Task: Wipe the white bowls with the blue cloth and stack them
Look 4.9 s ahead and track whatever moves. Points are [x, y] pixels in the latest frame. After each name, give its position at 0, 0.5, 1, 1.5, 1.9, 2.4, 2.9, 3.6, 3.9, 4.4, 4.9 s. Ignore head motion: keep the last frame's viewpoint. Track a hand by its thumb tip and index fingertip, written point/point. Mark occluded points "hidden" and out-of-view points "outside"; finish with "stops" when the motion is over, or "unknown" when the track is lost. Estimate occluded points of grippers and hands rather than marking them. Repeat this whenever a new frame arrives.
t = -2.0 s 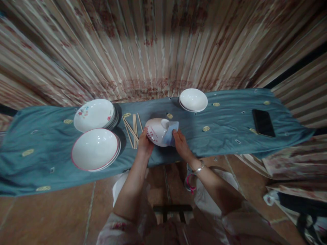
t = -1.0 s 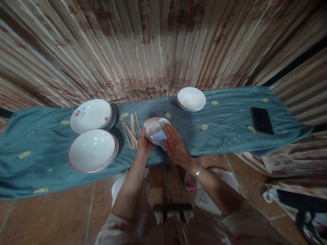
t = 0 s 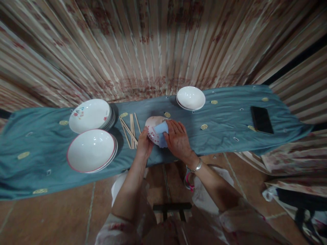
white bowl with red flower pattern: [155, 129] [156, 129] [156, 129] [155, 129] [155, 129] [156, 130] [159, 127] [162, 134] [162, 133] stops
blue cloth: [161, 131] [163, 133] [163, 135] [161, 133] [162, 132] [163, 134] [155, 138] [154, 125] [156, 122] [169, 119] [171, 125]
right hand: [163, 133]/[164, 121] [166, 135]/[165, 126] [166, 138]/[162, 126] [165, 133]/[163, 121] [165, 132]/[165, 122] [166, 135]/[164, 127] [160, 139]/[155, 128] [157, 122]/[155, 117] [158, 117]/[156, 119] [168, 113]/[170, 122] [173, 121]/[170, 127]

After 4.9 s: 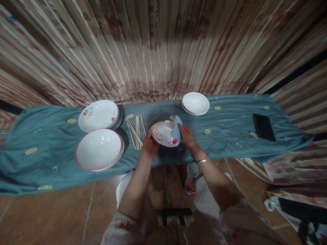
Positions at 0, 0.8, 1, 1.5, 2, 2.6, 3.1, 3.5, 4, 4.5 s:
white bowl with red flower pattern: [166, 134] [162, 129] [163, 128] [173, 123] [171, 125] [167, 124] [169, 126] [175, 135] [175, 138] [175, 135]
blue cloth: [176, 128] [168, 133] [170, 132] [188, 124] [187, 128] [181, 134] [185, 129] [186, 123] [174, 124] [174, 121]
left hand: [153, 127]/[157, 126] [150, 128]/[153, 125] [151, 128]/[155, 126] [156, 124]/[162, 131] [151, 126]/[149, 125] [172, 134]/[168, 126] [168, 135]/[164, 129] [170, 137]/[168, 136] [172, 136]/[170, 140] [166, 132]/[168, 135]
right hand: [179, 124]/[175, 130] [173, 140]/[172, 123] [175, 138]/[174, 122] [185, 127]/[184, 124] [180, 128]/[179, 131] [174, 130]/[171, 133] [179, 126]/[175, 130] [183, 124]/[183, 120] [172, 128]/[177, 114] [171, 129]/[169, 117]

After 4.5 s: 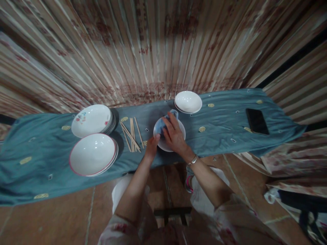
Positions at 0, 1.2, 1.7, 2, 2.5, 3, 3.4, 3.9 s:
white bowl with red flower pattern: [169, 135] hidden [167, 131] [166, 131] [182, 114] [195, 95] [190, 96] [189, 99]
blue cloth: [167, 122] [162, 140] [176, 128] [182, 130] [190, 132] [193, 115] [187, 114] [188, 116]
right hand: [164, 130]/[162, 118] [163, 146]/[161, 145] [180, 132]/[178, 132] unknown

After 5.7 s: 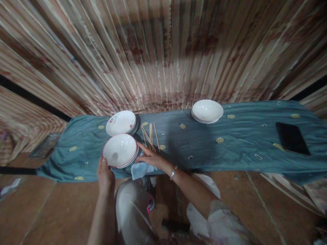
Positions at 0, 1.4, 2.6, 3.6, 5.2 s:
blue cloth: [142, 169] [193, 150] [176, 135] [175, 123] [182, 144]
red-rimmed white bowl: [120, 150] [172, 130] [177, 133] stops
left hand: [108, 156]/[108, 150] [163, 136]/[158, 127] [166, 135]/[164, 129] stops
right hand: [135, 160]/[135, 143] [188, 139]/[186, 129] [179, 143]/[174, 142] [172, 129]/[171, 120] [186, 151]/[182, 151]

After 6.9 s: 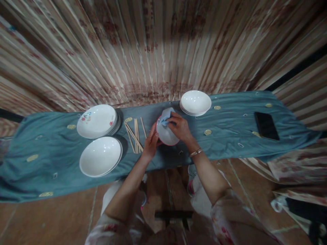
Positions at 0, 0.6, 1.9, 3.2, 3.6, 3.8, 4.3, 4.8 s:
blue cloth: [166, 117] [159, 120] [161, 134] [170, 128] [167, 125] [165, 122] [163, 123] [163, 132]
right hand: [168, 124]/[164, 123] [161, 127]/[157, 127] [163, 140]/[160, 142] [172, 132]/[172, 134] [170, 127]/[167, 125] [168, 126]/[165, 118] [162, 127]/[160, 118] [161, 130]/[157, 127]

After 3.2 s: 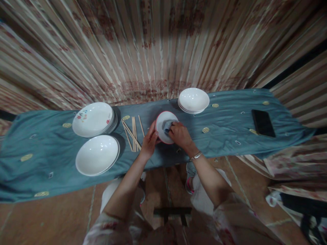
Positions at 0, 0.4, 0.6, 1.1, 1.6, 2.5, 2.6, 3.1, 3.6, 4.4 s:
blue cloth: [168, 127] [165, 123] [163, 120] [161, 121] [161, 130] [168, 140] [169, 140] [170, 136] [169, 128] [164, 120]
right hand: [170, 130]/[170, 132] [168, 125]/[165, 123] [166, 124]/[163, 116] [160, 125]/[158, 116] [159, 128]/[155, 125] [164, 137]/[166, 140] [165, 137]/[168, 142] [171, 134]/[170, 139] [173, 129]/[171, 131] [165, 124]/[161, 116]

